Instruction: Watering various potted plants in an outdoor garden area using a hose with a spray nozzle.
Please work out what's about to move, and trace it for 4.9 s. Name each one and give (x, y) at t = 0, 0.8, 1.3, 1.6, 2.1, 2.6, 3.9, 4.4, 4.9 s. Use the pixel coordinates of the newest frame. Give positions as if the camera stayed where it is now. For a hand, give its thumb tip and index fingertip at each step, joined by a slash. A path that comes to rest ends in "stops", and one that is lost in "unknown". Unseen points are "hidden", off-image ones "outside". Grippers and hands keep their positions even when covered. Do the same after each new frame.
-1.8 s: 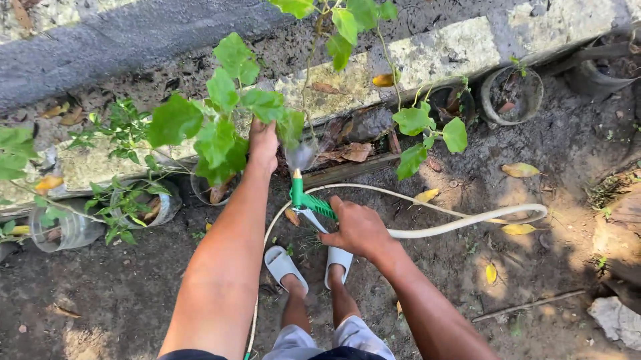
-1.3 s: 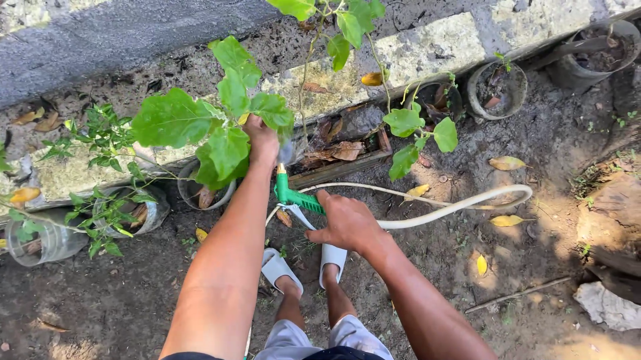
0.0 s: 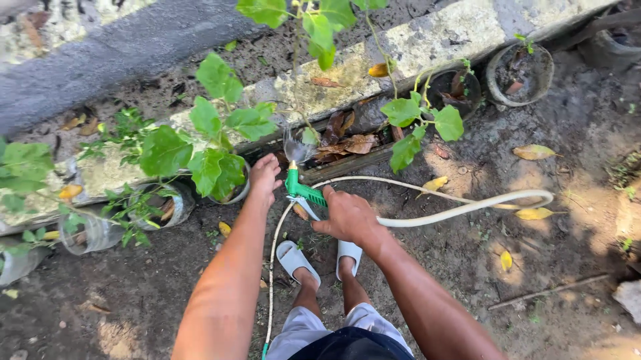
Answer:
green spray nozzle on white hose: (303, 191) (265, 225) (278, 243) (289, 226) (299, 215) (277, 192) (358, 221) (364, 205) (340, 196)
left hand: (276, 159)/(270, 155) (227, 190)/(217, 175) (247, 176)/(244, 178) (259, 179)/(248, 175) (268, 182)/(254, 183) (289, 180)/(290, 186) (369, 237)/(373, 244) (380, 219)/(383, 224) (354, 206)/(358, 211)
right hand: (313, 227)/(331, 204) (279, 257)/(299, 229) (296, 276)/(307, 241) (300, 262)/(318, 232) (305, 250)/(328, 223) (288, 248)/(298, 195) (372, 144)/(365, 154) (404, 139)/(400, 147) (392, 157)/(380, 155)

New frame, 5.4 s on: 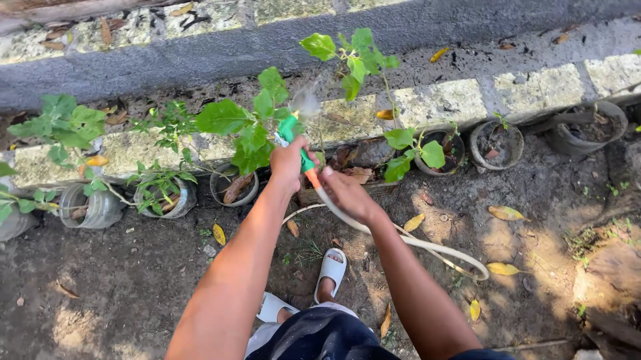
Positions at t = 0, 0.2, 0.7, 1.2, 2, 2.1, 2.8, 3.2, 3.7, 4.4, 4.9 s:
green spray nozzle on white hose: (292, 136) (299, 130) (311, 150) (264, 181) (166, 243) (150, 252) (142, 248) (138, 242) (118, 231) (110, 210) (94, 175)
left hand: (305, 142)/(308, 148) (312, 137)/(314, 144) (313, 139)/(323, 156) (201, 202)/(220, 210) (124, 239)/(149, 238) (108, 245)/(134, 245) (80, 282)/(106, 281) (82, 274)/(104, 276) (89, 242)/(108, 247) (120, 193)/(136, 199) (129, 162)/(139, 162)
right hand: (328, 169)/(322, 178) (311, 183)/(315, 191) (307, 175)/(325, 167) (265, 214)/(286, 193) (177, 271)/(199, 245) (159, 281)/(184, 254) (140, 268)/(171, 251) (133, 265)/(165, 249) (112, 252)/(145, 234) (85, 235)/(128, 224) (79, 197)/(113, 191)

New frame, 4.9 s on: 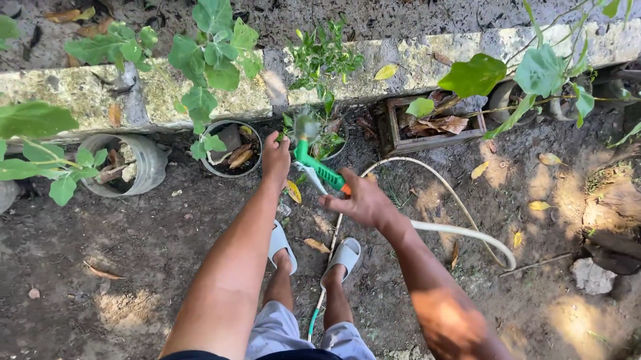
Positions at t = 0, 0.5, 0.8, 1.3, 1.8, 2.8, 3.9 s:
green spray nozzle on white hose: (314, 166) (327, 132) (320, 156) (332, 210) (318, 207) (320, 199) (362, 214)
left hand: (283, 136)/(277, 133) (285, 142)/(281, 138) (289, 141)/(278, 139) (311, 167)/(303, 169) (308, 173)/(304, 166) (305, 152)/(290, 147) (333, 168)/(330, 171)
right hand: (322, 199)/(335, 184) (328, 166)/(342, 151) (324, 189)/(338, 177) (326, 237)/(348, 225) (319, 238)/(338, 223) (322, 232)/(337, 220) (356, 250)/(381, 238)

